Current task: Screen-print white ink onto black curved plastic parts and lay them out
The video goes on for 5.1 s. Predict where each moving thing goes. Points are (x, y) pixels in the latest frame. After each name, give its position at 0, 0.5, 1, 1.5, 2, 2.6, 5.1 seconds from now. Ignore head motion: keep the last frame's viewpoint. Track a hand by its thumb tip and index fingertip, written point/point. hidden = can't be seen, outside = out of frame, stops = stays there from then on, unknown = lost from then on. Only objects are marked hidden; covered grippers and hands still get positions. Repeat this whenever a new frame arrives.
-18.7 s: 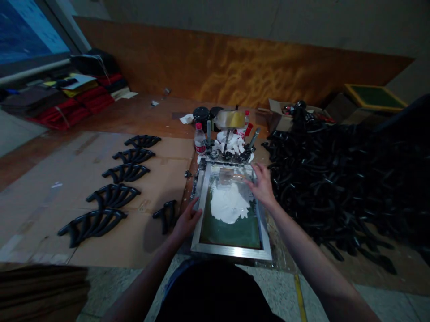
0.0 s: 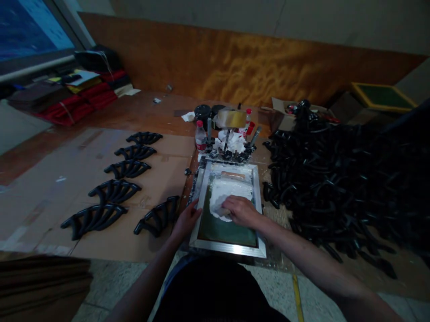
hinged aluminium printing screen: (228, 207) (248, 174) (244, 169) stops
black curved plastic part: hidden (225, 204) (175, 219) (140, 230) hidden hidden hidden
black curved plastic part: hidden hidden hidden (266, 189) (222, 204) (217, 204) (215, 195)
bunch of black curved plastic parts: hidden hidden hidden hidden (154, 215) (157, 208) (162, 142)
left hand: (201, 209)/(199, 199) (192, 162)/(199, 159) unknown
right hand: (227, 210)/(221, 208) (261, 174)/(259, 180) (222, 214)/(220, 217) (264, 189)/(265, 187) (230, 204)/(226, 203) (226, 205)/(220, 202) (161, 210)/(151, 198)

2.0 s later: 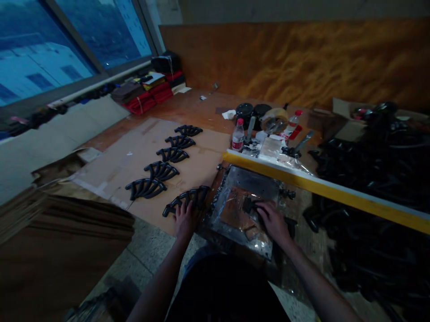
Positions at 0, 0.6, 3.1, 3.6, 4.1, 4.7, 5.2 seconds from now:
hinged aluminium printing screen: (286, 174) (286, 174) (286, 174) (286, 174) (286, 174) (262, 217) (257, 213)
small ink squeegee: hidden hidden hidden hidden hidden (260, 176) (251, 207)
black curved plastic part: (252, 207) (246, 205) (245, 196) hidden hidden hidden hidden
bunch of black curved plastic parts: (187, 199) (189, 193) (203, 136) (209, 133) (212, 136) stops
left hand: (196, 211)/(192, 202) (193, 202)/(192, 197) (202, 143)/(203, 143) (215, 141)/(213, 136) (220, 156)/(223, 158) (230, 193)/(230, 189) (228, 203)/(227, 195)
right hand: (259, 209)/(254, 207) (254, 209)/(248, 205) (193, 196)/(187, 183) unknown

